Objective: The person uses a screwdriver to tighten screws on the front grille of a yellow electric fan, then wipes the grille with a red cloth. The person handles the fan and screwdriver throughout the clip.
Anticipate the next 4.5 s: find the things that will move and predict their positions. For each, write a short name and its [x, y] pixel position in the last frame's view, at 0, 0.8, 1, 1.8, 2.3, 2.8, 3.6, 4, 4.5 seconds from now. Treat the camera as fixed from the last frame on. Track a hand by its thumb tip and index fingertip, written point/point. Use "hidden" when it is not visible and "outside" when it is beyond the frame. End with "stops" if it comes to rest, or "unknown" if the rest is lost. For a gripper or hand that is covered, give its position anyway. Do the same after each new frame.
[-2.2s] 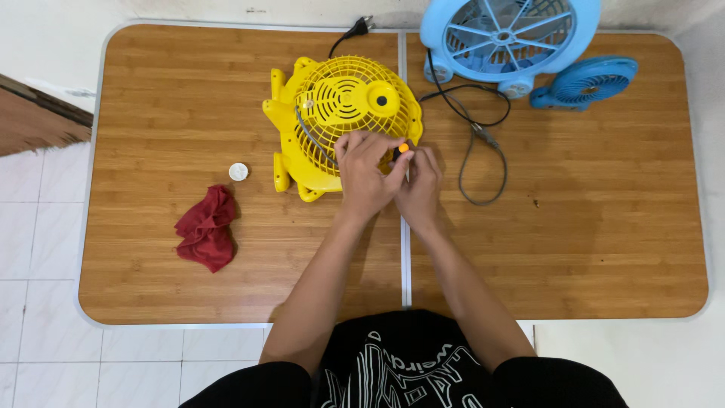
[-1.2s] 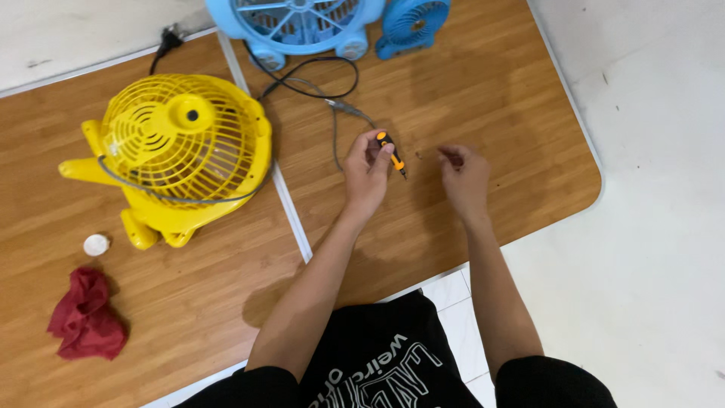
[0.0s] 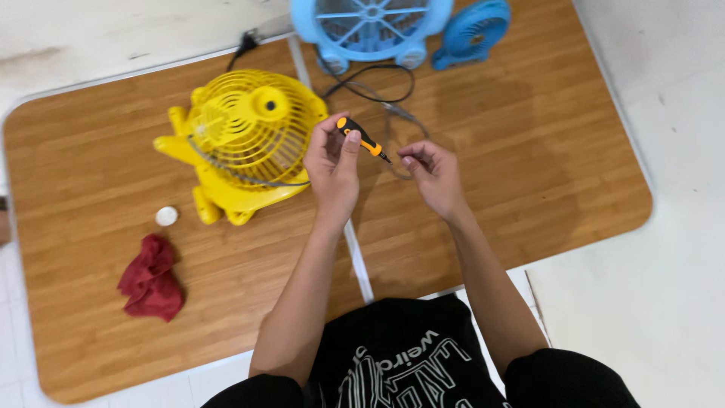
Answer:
black and orange screwdriver: [361, 137] [178, 203] [175, 209] [184, 209] [189, 211] [191, 212] [198, 212] stops
small dark screw: [401, 156] [249, 203] [248, 208] [251, 212] hidden hidden hidden hidden hidden
left hand: [355, 133]/[347, 118] [171, 199]/[157, 189] [169, 206]/[154, 197] [191, 207]/[172, 198] [197, 211]/[179, 198] [199, 216]/[184, 199] [199, 219]/[187, 199] [205, 215]/[191, 199] [211, 214]/[189, 196]
right hand: [405, 159]/[400, 154] [232, 214]/[230, 207] [229, 216]/[226, 209] [233, 221]/[232, 215] [235, 220]/[234, 214] [237, 220]/[236, 213] [220, 206]/[213, 197] [201, 204]/[189, 204] [198, 208]/[191, 206]

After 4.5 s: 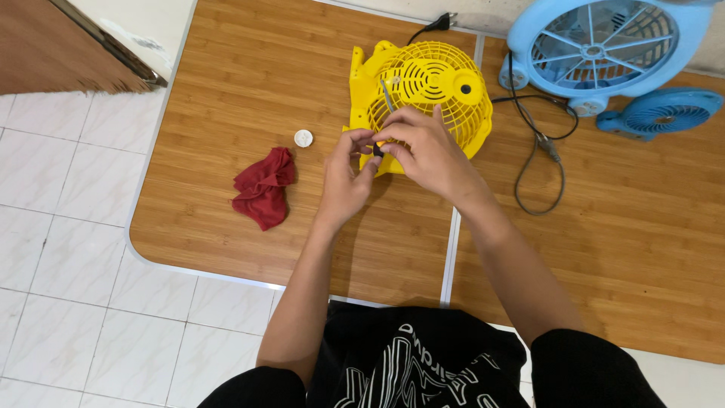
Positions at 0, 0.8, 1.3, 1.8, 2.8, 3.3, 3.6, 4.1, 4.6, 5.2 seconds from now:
left hand: [379, 158]/[372, 133] [383, 154]/[375, 137] [385, 154]/[371, 131] [381, 156]/[363, 120] [378, 152]/[369, 135] [377, 160]/[365, 123] [383, 159]/[372, 129] [380, 150]/[369, 142] [376, 157]/[375, 140] [376, 160]/[361, 132]
right hand: [384, 148]/[377, 143] [387, 146]/[373, 144] [372, 149]/[386, 140] [383, 148]/[367, 145] [372, 152]/[373, 139] [383, 145]/[368, 143] [375, 149]/[378, 143] [368, 150]/[383, 144] [367, 155]/[380, 140] [376, 152]/[371, 148]

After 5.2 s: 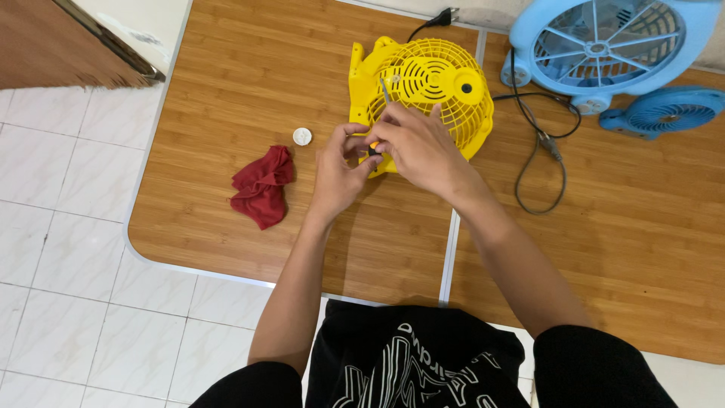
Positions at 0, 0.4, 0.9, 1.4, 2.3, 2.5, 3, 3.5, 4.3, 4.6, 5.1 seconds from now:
left hand: [379, 157]/[365, 129] [385, 153]/[374, 130] [379, 146]/[373, 139] [384, 154]/[375, 135] [387, 158]/[383, 136] [387, 145]/[373, 140] [382, 156]/[385, 136] [386, 154]/[366, 135] [382, 155]/[376, 140] [382, 147]/[372, 141] [380, 152]/[379, 133]
right hand: [380, 150]/[375, 145] [374, 149]/[377, 136] [374, 147]/[380, 136] [384, 144]/[372, 141] [377, 145]/[391, 138] [379, 145]/[390, 137] [374, 150]/[395, 142] [386, 143]/[373, 140] [373, 150]/[387, 143] [375, 149]/[387, 142] [375, 152]/[380, 139]

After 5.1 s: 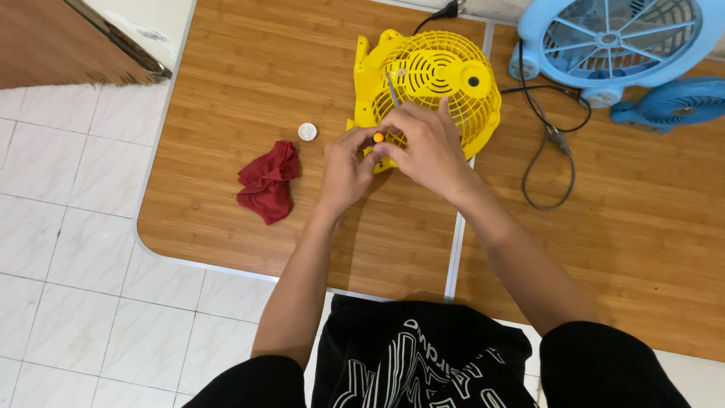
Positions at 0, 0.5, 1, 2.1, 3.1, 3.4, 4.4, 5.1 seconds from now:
left hand: [383, 149]/[381, 130] [387, 148]/[369, 143] [384, 154]/[374, 144] [383, 150]/[382, 132] [383, 152]/[382, 132] [386, 148]/[374, 137] [391, 152]/[379, 138] [384, 148]/[380, 138]

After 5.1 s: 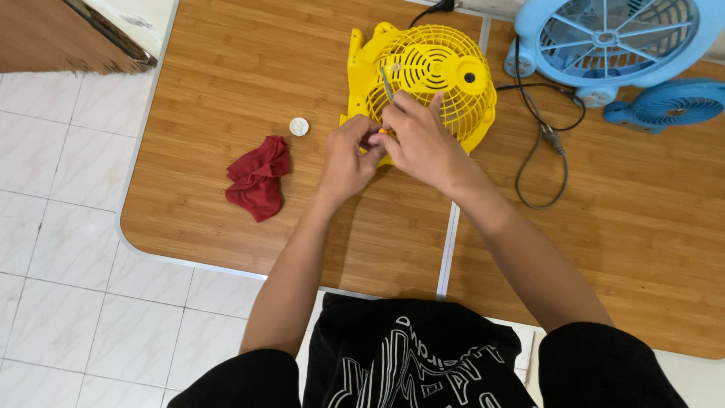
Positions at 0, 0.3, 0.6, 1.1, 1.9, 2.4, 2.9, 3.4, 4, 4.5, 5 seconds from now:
right hand: [374, 139]/[389, 132] [376, 138]/[380, 129] [383, 136]/[371, 129] [383, 137]/[381, 134] [375, 138]/[388, 133] [378, 143]/[387, 140] [379, 142]/[390, 140] [370, 144]/[387, 140] [380, 145]/[373, 137] [377, 139]/[378, 140] [375, 140]/[383, 136]

